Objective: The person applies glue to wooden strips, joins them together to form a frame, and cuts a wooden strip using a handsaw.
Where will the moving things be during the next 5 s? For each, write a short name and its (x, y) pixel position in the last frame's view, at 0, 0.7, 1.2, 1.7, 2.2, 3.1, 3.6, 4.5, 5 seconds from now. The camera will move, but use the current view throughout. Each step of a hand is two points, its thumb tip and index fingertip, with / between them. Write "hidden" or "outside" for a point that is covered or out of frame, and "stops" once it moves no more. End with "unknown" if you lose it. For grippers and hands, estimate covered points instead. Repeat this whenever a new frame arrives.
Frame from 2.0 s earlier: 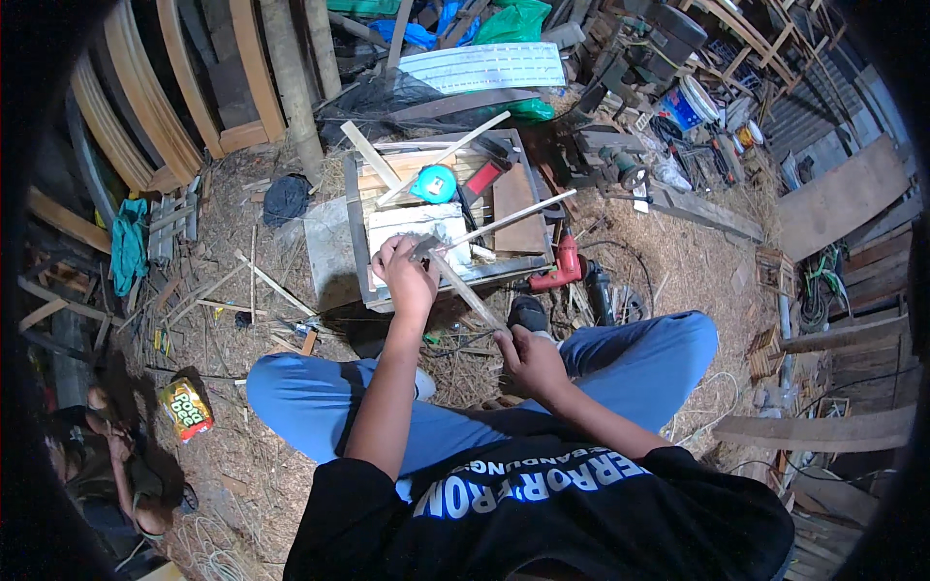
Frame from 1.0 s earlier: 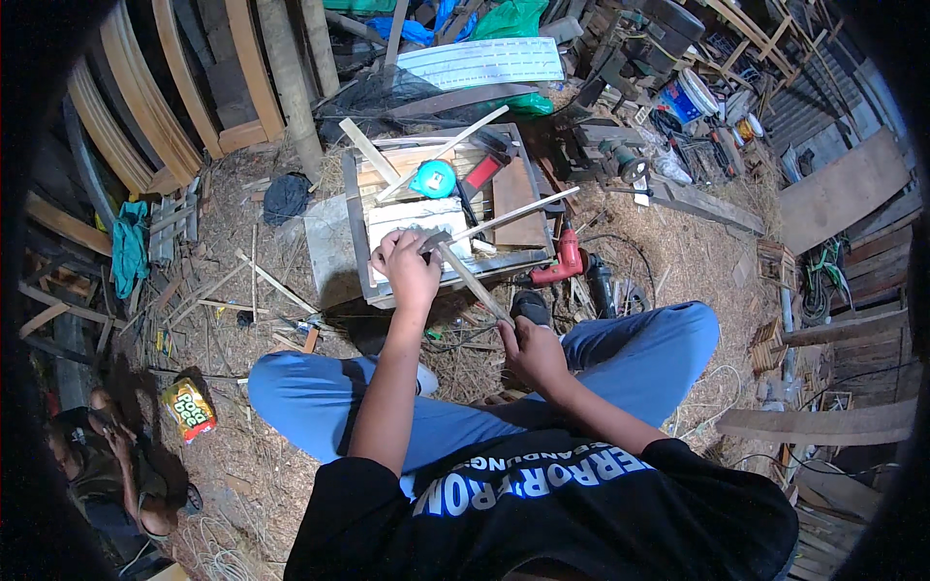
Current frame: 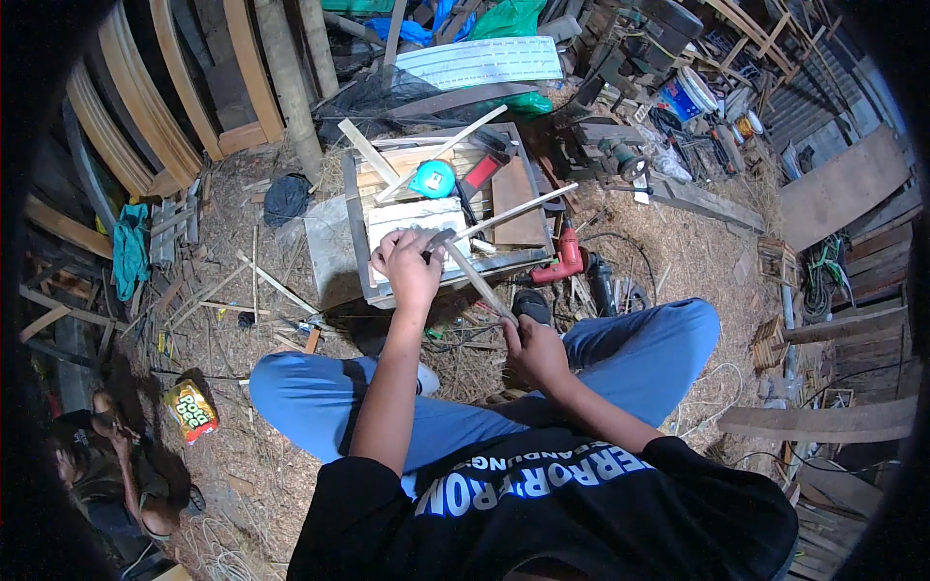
wooden-handled hammer: (475, 279) (470, 285) (470, 285) (472, 280) (477, 278) (493, 266) (491, 264) (493, 260) (486, 264)
right hand: (501, 322)/(518, 331) (502, 323)/(517, 330) (503, 320)/(522, 334) (503, 318)/(517, 327) (504, 317)/(521, 329) (517, 304)/(520, 334) stops

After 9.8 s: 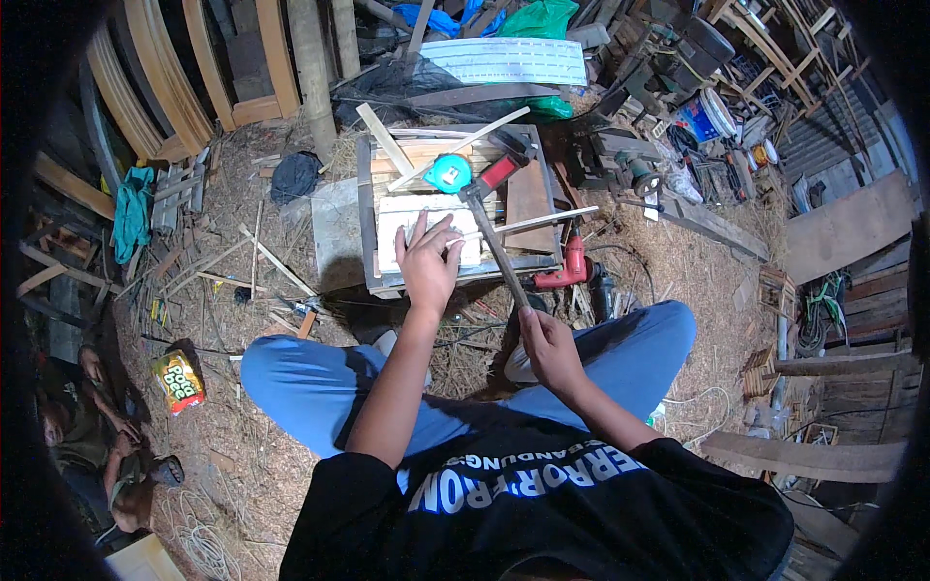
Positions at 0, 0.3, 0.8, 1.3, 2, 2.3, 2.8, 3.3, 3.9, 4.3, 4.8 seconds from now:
wooden-handled hammer: (498, 253) (495, 267) (493, 265) (500, 263) (492, 264) (503, 263) (520, 261) (520, 260) (503, 266) (503, 261) (492, 286)
left hand: (460, 240)/(458, 233) (458, 240)/(456, 236) (459, 239)/(455, 233) (459, 240)/(457, 234) (461, 238)/(456, 233) (458, 238)/(453, 232) (456, 240)/(449, 232) (457, 243)/(447, 232) (446, 235)/(437, 226) (454, 234)/(447, 230) (454, 251)/(450, 238)
right hand: (520, 306)/(522, 335) (520, 310)/(524, 344) (519, 311)/(524, 344) (522, 310)/(526, 343) (516, 306)/(523, 338) (524, 309)/(526, 340) (538, 305)/(533, 337) (538, 306)/(535, 338) (526, 307)/(528, 334) (528, 306)/(530, 322) (522, 325)/(535, 338)

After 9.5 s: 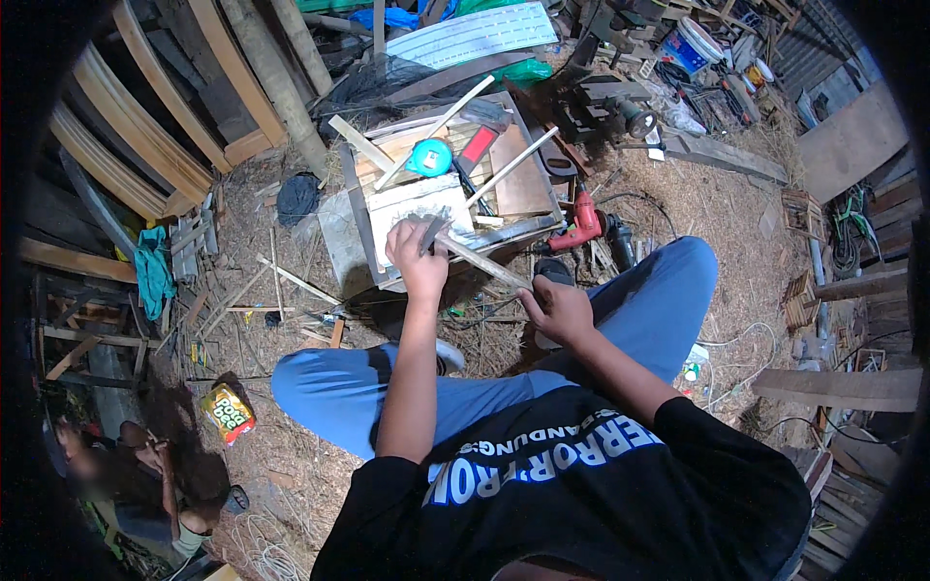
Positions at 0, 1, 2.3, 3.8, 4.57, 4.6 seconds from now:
wooden-handled hammer: (481, 263) (489, 244) (495, 229) (492, 220) (508, 235) (510, 235)
right hand: (519, 288)/(539, 294) (518, 279)/(526, 306) (526, 269)/(538, 300) (526, 264)/(533, 290) (539, 276)/(545, 306) (540, 276)/(546, 306)

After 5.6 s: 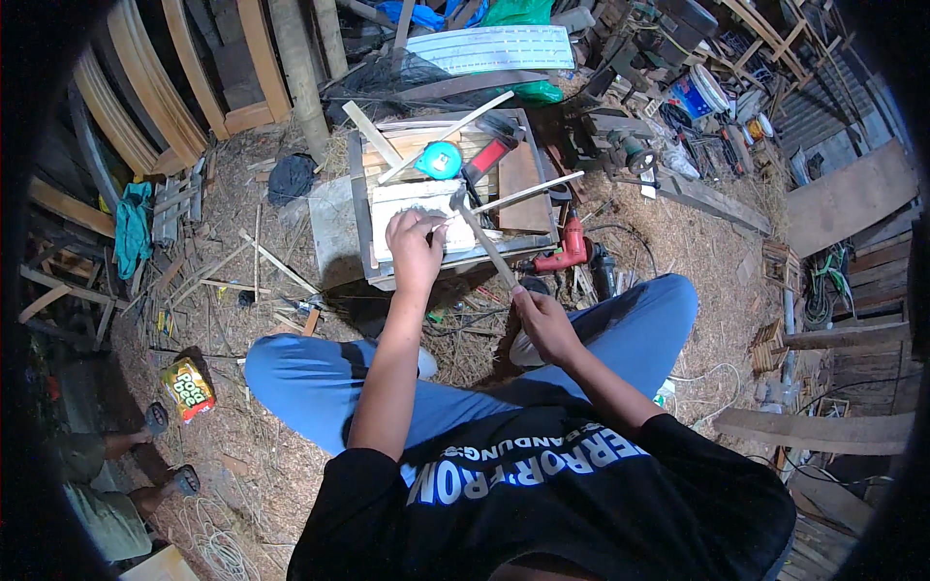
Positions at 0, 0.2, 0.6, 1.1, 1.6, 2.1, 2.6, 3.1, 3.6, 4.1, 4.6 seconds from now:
wooden-handled hammer: (488, 247) (499, 218) (491, 232) (495, 233) (492, 231) (496, 239) (503, 240) (492, 241) (468, 264) stops
right hand: (513, 286)/(521, 313) (528, 273)/(526, 301) (518, 279)/(521, 307) (520, 281)/(521, 305) (520, 279)/(521, 306) (521, 283)/(526, 310) (526, 283)/(529, 311) (518, 283)/(521, 310) (504, 300)/(522, 311) stops

